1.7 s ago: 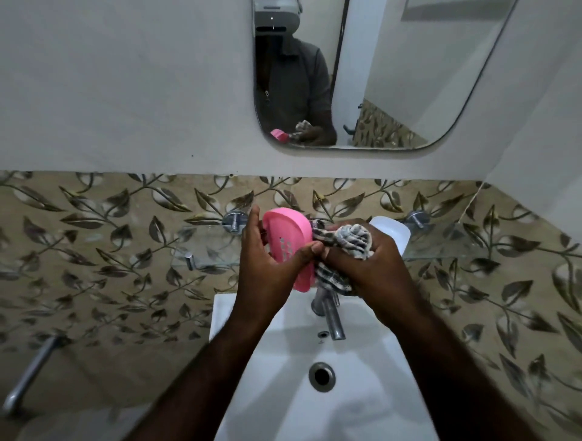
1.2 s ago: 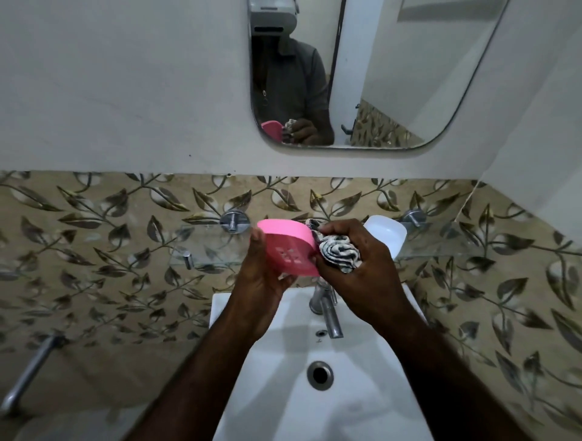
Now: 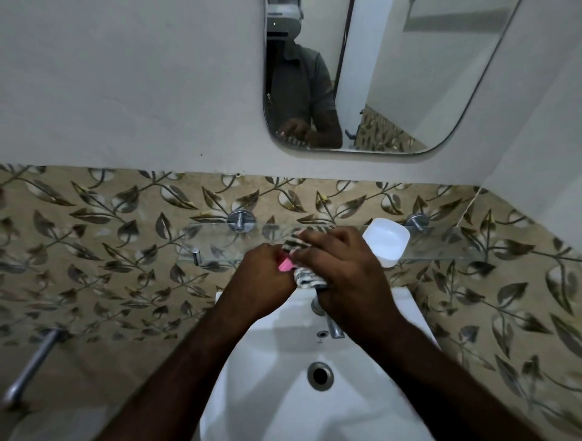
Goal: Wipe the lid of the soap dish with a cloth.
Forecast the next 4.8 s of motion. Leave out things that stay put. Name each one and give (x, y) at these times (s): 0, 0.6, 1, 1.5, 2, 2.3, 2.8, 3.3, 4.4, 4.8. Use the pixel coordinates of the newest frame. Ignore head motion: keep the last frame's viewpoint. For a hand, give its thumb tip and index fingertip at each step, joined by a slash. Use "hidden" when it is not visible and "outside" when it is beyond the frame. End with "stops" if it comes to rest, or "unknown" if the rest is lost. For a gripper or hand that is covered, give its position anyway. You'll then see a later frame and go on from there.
pink slotted soap dish tray: (286, 265) (291, 261) (292, 258) (288, 254) (282, 254) (286, 252) (291, 269) (284, 272) (296, 280) (306, 258)
black and white checked cloth: (306, 264) (315, 257) (327, 253) (323, 243) (322, 241) (334, 238) (309, 256) (306, 276) (332, 270) (339, 270)
left hand: (298, 263)/(295, 272) (298, 277)/(296, 286) (290, 285)/(291, 280) (293, 274)/(297, 265) (291, 268)/(297, 259) (303, 266)/(304, 254) (307, 292)/(316, 250) (299, 289)/(308, 269) (295, 303)/(327, 265) (293, 300)/(318, 231)
right hand: (321, 263)/(295, 247) (324, 261)/(304, 236) (320, 255)/(304, 226) (314, 249)/(298, 218) (309, 247)/(296, 215) (310, 240)/(307, 220) (311, 255)/(299, 231) (314, 266)/(289, 247) (318, 269)/(302, 252) (323, 255)/(317, 244)

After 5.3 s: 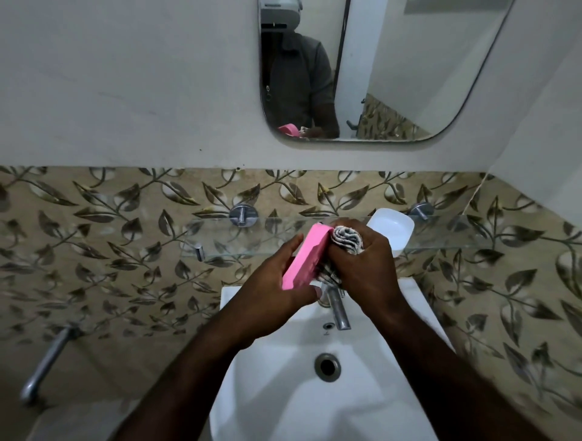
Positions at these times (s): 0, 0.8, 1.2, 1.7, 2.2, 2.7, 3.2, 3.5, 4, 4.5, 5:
pink slotted soap dish tray: (307, 256) (295, 261) (299, 258) (298, 254) (285, 266) (281, 310) (288, 296) (285, 297) (278, 277) (278, 273) (272, 291)
black and white checked cloth: (341, 247) (331, 250) (338, 247) (344, 247) (324, 252) (300, 281) (323, 271) (320, 272) (335, 251) (278, 298) (291, 270)
left hand: (323, 292)/(309, 230) (299, 285)/(308, 268) (300, 285)/(308, 272) (318, 257)/(309, 240) (313, 282)/(311, 273) (308, 282)/(327, 264) (317, 316)/(283, 226) (316, 295)/(283, 219) (257, 270)/(288, 233) (270, 256)/(300, 238) (271, 253)/(307, 235)
right hand: (325, 246)/(324, 231) (323, 254)/(307, 224) (319, 254)/(316, 225) (320, 254)/(321, 226) (313, 261)/(300, 220) (291, 269)/(278, 247) (312, 270)/(298, 241) (304, 275)/(299, 238) (319, 258)/(323, 230) (273, 308)/(255, 283) (279, 281)/(272, 259)

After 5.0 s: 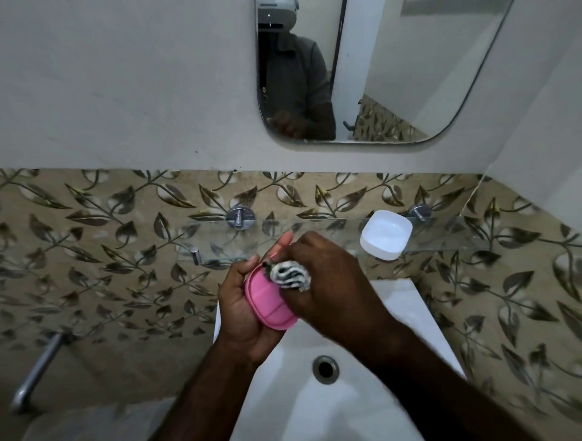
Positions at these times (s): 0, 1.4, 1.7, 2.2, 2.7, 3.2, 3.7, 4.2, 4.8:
pink slotted soap dish tray: (270, 296) (278, 265) (275, 272) (265, 261) (258, 261) (255, 263) (276, 250) (279, 263) (286, 264)
black and white checked cloth: (289, 275) (296, 325) (301, 316) (285, 311) (293, 306) (297, 309) (296, 312) (305, 334) (301, 327)
left hand: (268, 257)/(305, 238) (262, 246)/(281, 225) (258, 243)/(283, 234) (230, 247)/(276, 237) (222, 243)/(259, 229) (223, 234)/(264, 235) (254, 234)/(300, 248) (252, 241)/(299, 253) (264, 253)/(313, 265)
right hand: (277, 286)/(270, 263) (287, 327)/(270, 307) (283, 315)/(284, 294) (272, 310)/(261, 281) (285, 309)/(271, 288) (288, 312)/(281, 291) (271, 306)/(273, 289) (289, 335)/(280, 313) (287, 329)/(272, 307)

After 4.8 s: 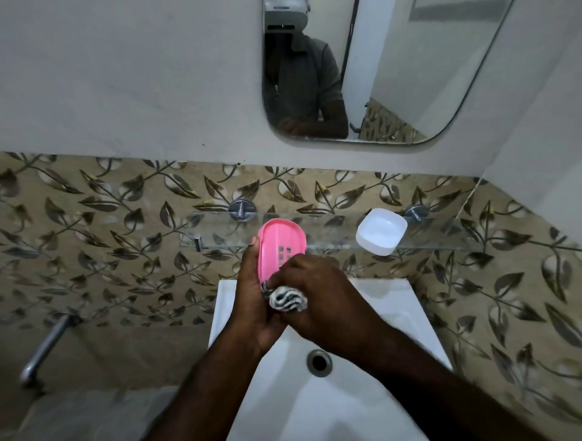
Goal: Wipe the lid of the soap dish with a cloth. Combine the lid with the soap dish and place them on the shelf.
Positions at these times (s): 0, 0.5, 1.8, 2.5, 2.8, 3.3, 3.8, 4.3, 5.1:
pink slotted soap dish tray: (281, 252) (297, 263) (349, 268) (354, 228) (346, 223) (326, 230) (347, 223) (345, 214) (330, 214)
white soap dish lid with floral print: (381, 232) (381, 232) (381, 232) (381, 232) (379, 230) (379, 219) (375, 217) (363, 213) (344, 218)
black and white checked cloth: (286, 298) (315, 274) (396, 294) (430, 232) stops
left hand: (261, 240)/(307, 254) (280, 243)/(316, 250) (355, 246)/(362, 251) (348, 210)/(367, 215) (346, 207)/(355, 215) (324, 220)/(324, 218) (363, 228)/(350, 198) (346, 207)/(348, 193) (335, 210)/(338, 200)
right hand: (278, 310)/(265, 289) (307, 276)/(304, 267) (400, 284)/(401, 264) (441, 209)/(459, 201) (397, 216)/(405, 215) (390, 232)/(395, 209) (386, 216)/(390, 179) (357, 211)/(377, 174) (343, 208)/(347, 182)

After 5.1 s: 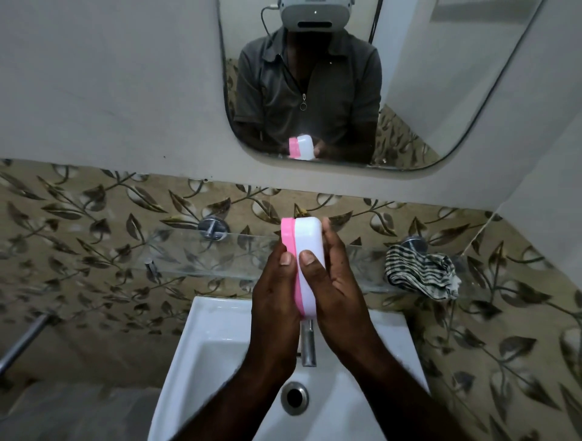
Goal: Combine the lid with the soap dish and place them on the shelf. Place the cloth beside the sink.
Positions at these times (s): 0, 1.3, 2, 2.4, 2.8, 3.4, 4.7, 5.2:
pink slotted soap dish tray: (291, 255) (241, 251) (233, 265) (229, 272) (225, 279) (226, 274) stops
white soap dish lid with floral print: (309, 259) (258, 255) (234, 247) (231, 247) (229, 248) stops
black and white checked cloth: (422, 272) (422, 272) (422, 272) (422, 272) (422, 272) (421, 271) (389, 338) (383, 327)
left hand: (291, 255)/(304, 237) (229, 241)/(257, 237) (203, 268)/(207, 255) (202, 263)/(200, 252) (192, 266)/(187, 254) (386, 302)/(390, 300) (383, 332)/(370, 308) (372, 354)/(373, 332)
right hand: (299, 255)/(316, 216) (223, 284)/(279, 215) (202, 279)/(229, 240) (196, 275)/(227, 239) (216, 275)/(249, 232) (380, 275)/(400, 256) (409, 348)/(413, 327) (372, 347)/(377, 335)

